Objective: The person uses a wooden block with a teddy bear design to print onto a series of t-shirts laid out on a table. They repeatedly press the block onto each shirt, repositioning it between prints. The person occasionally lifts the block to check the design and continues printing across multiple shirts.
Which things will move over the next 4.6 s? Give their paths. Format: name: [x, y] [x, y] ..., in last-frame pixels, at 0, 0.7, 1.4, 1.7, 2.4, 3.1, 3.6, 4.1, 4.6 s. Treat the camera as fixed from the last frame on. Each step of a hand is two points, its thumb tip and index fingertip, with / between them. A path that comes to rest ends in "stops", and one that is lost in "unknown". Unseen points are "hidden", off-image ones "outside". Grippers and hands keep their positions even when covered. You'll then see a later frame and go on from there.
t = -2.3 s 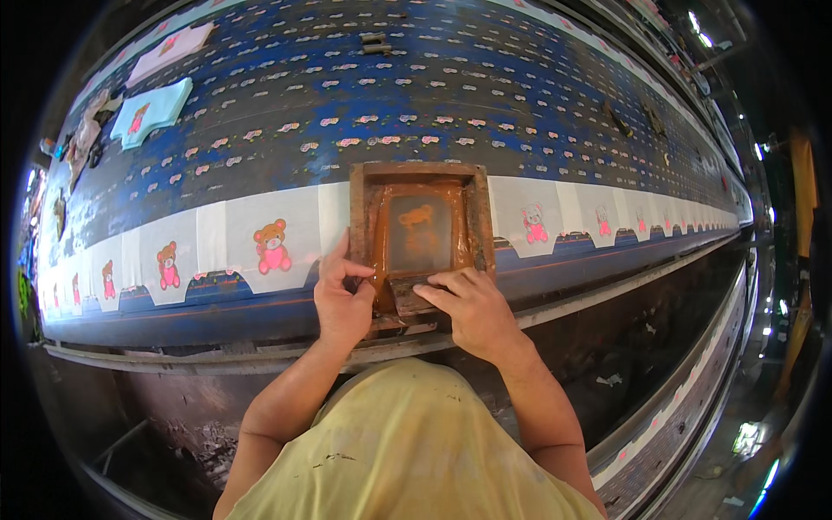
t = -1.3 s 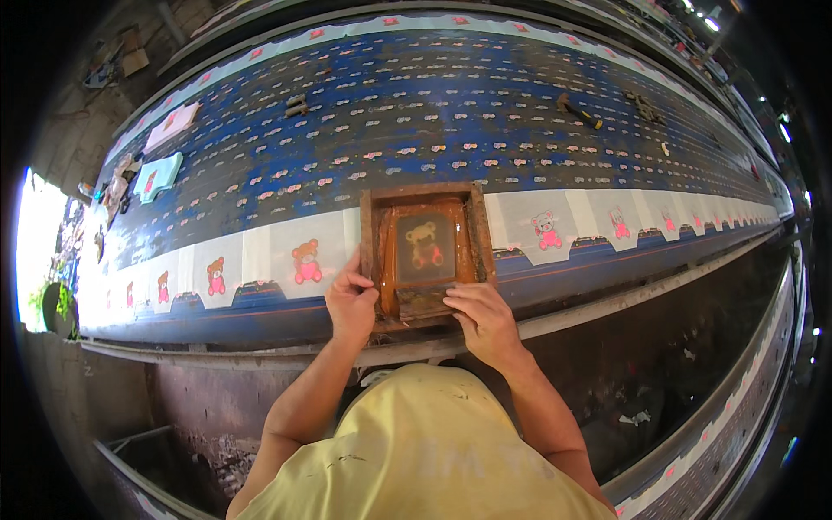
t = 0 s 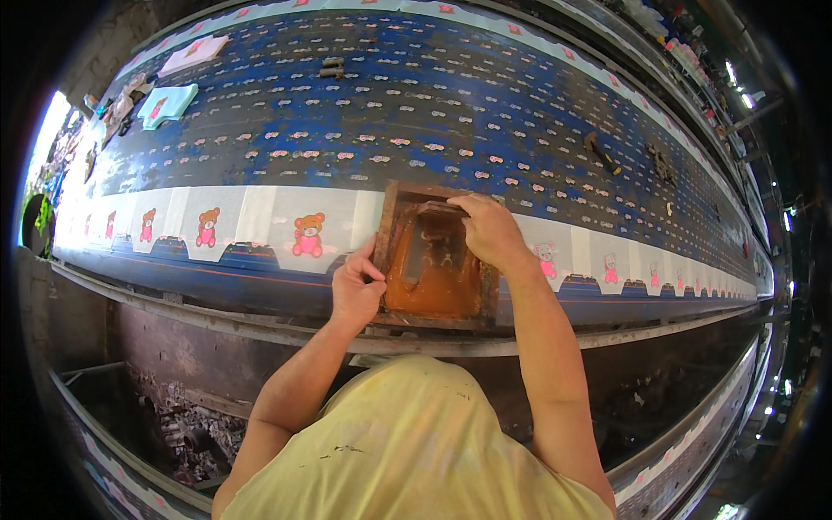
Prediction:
wooden screen-printing frame with teddy bear design: [438, 255] [439, 256] [499, 260] [539, 266] [533, 266] [538, 267] [544, 267] [590, 269] [609, 274]
small wooden squeegee: [443, 213] [429, 300] [490, 309] [536, 309] [550, 301] [544, 254] [540, 310] [585, 310] [614, 307]
left hand: [381, 281]/[376, 279] [379, 284]/[389, 266] [443, 283]/[443, 283] [483, 286]/[486, 284] [484, 289]/[487, 286] [492, 291]/[494, 291] [490, 289]/[493, 288] [548, 290]/[552, 291] [563, 291]/[569, 286]
right hand: [467, 221]/[450, 202] [454, 318]/[432, 294] [506, 327]/[507, 311] [548, 323]/[551, 311] [568, 306]/[554, 292] [564, 269]/[545, 251] [555, 322]/[544, 304] [593, 323]/[599, 308] [623, 317]/[626, 308]

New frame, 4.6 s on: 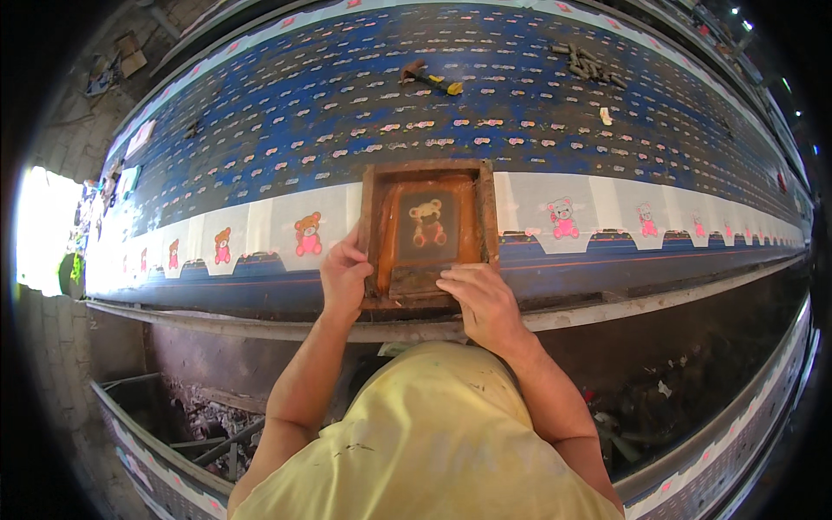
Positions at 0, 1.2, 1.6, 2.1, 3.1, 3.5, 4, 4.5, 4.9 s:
wooden screen-printing frame with teddy bear design: [428, 231] [438, 235] [437, 233] [472, 227] [550, 226] [556, 224] [559, 228] [559, 228] [582, 223]
small wooden squeegee: [420, 281] [432, 213] [428, 279] [471, 279] [570, 267] [563, 208] [562, 214] [567, 272] [587, 271]
left hand: [369, 266]/[361, 259] [379, 267]/[379, 248] [384, 269]/[385, 245] [410, 266]/[409, 255] [497, 256]/[497, 247] [506, 257]/[505, 251] [510, 262]/[512, 260] [510, 263]/[512, 259] [530, 261]/[532, 259]
right hand: [462, 296]/[444, 282] [467, 217]/[436, 203] [461, 290]/[427, 273] [497, 299]/[494, 280] [589, 276]/[577, 260] [594, 215]/[575, 202] [591, 225]/[566, 209] [594, 285]/[570, 266] [606, 287]/[607, 268]

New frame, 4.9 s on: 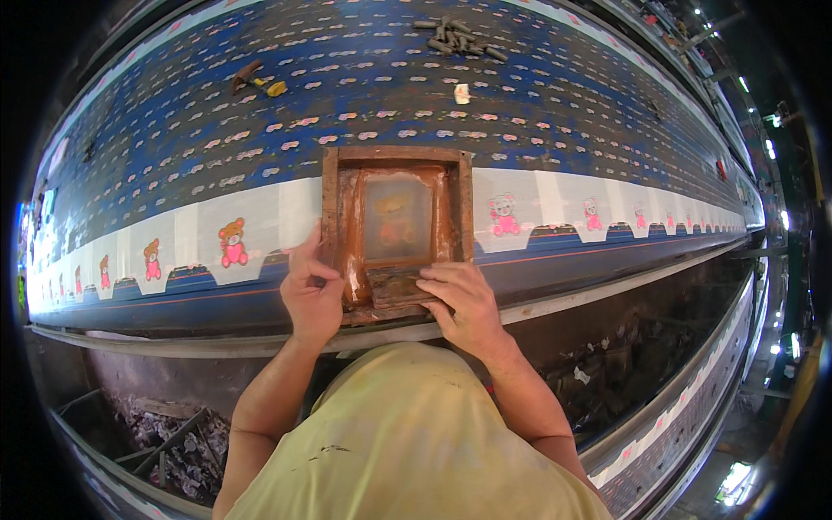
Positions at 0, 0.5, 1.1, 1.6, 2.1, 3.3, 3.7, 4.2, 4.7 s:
wooden screen-printing frame with teddy bear design: [397, 229] [496, 223] [493, 224] [496, 223] [499, 222] [589, 220] [591, 220] [578, 219] [585, 221]
small wooden squeegee: [399, 286] [503, 275] [509, 271] [500, 185] [503, 243] [598, 259] [605, 254] [596, 206] [591, 216]
left hand: [339, 275]/[333, 274] [433, 259]/[432, 256] [438, 259]/[437, 256] [444, 258]/[443, 256] [448, 262]/[451, 261] [540, 248]/[547, 244] [539, 248]/[544, 244] [542, 248]/[545, 246] [552, 248]/[554, 231]
right hand: [430, 303]/[423, 284] [527, 284]/[526, 271] [530, 280]/[515, 264] [530, 193]/[512, 179] [531, 257]/[507, 237] [609, 270]/[611, 258] [613, 265]/[612, 253] [613, 213]/[601, 201] [606, 228]/[593, 214]

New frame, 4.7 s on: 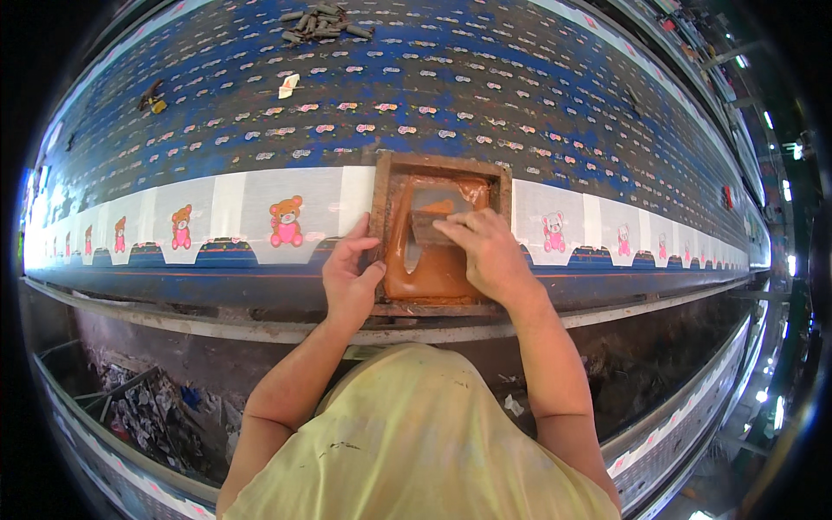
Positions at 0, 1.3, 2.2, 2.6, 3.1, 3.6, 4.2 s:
wooden screen-printing frame with teddy bear design: [438, 233] [547, 238] [538, 235] [546, 237] [545, 238] [554, 239] [619, 244]
small wooden squeegee: [439, 227] [546, 284] [562, 244] [555, 200] [552, 266] [557, 287] [620, 282]
left hand: [378, 264]/[376, 243] [486, 262]/[493, 258] [485, 261]/[490, 259] [495, 263]/[498, 264] [497, 265]/[500, 265] [497, 265]/[501, 267] [575, 263]/[583, 262]
right hand: [468, 246]/[439, 225] [560, 303]/[563, 289] [583, 249]/[568, 234] [579, 210]/[560, 192] [573, 281]/[556, 263] [571, 300]/[571, 285] [629, 294]/[633, 285]

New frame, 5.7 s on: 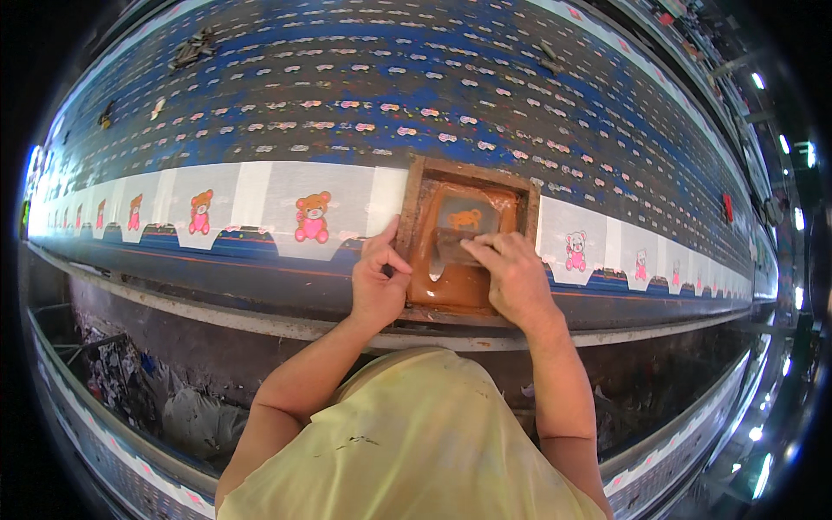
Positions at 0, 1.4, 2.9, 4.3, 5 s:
wooden screen-printing frame with teddy bear design: [464, 238] [575, 257] [568, 256] [638, 270] [625, 266]
small wooden squeegee: [464, 247] [570, 308] [577, 244] [638, 306] [643, 298]
left hand: [406, 268]/[404, 270] [511, 277]/[517, 280] [515, 282]/[521, 280] [595, 286]/[604, 285] [592, 285]/[599, 285]
right hand: [498, 267]/[470, 243] [582, 322]/[587, 312] [595, 258]/[581, 240] [643, 317]/[648, 307] [653, 305]/[648, 294]

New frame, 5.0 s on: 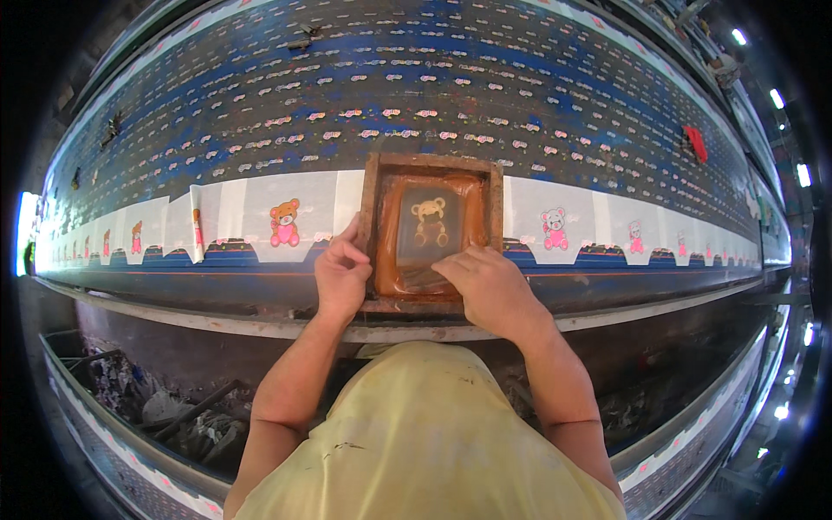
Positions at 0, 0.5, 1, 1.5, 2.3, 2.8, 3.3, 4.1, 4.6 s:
wooden screen-printing frame with teddy bear design: [429, 231] [436, 231] [433, 232] [433, 234] [437, 238] [434, 235] [536, 237] [541, 234] [547, 238]
small wooden squeegee: [426, 274] [426, 227] [429, 216] [428, 273] [426, 315] [429, 304] [534, 291] [556, 267] [553, 221]
left hand: [367, 264]/[364, 262] [373, 266]/[370, 263] [374, 268]/[370, 265] [371, 265]/[368, 263] [377, 278]/[371, 284] [375, 267]/[370, 272] [473, 265]/[476, 267] [486, 266]/[487, 260] [492, 266]/[494, 263]
right hand: [460, 285]/[441, 266] [467, 237]/[441, 217] [463, 234]/[429, 212] [459, 290]/[431, 264] [411, 278]/[434, 223] [460, 331]/[452, 306] [565, 304]/[558, 288] [580, 279]/[569, 263] [578, 231]/[565, 215]

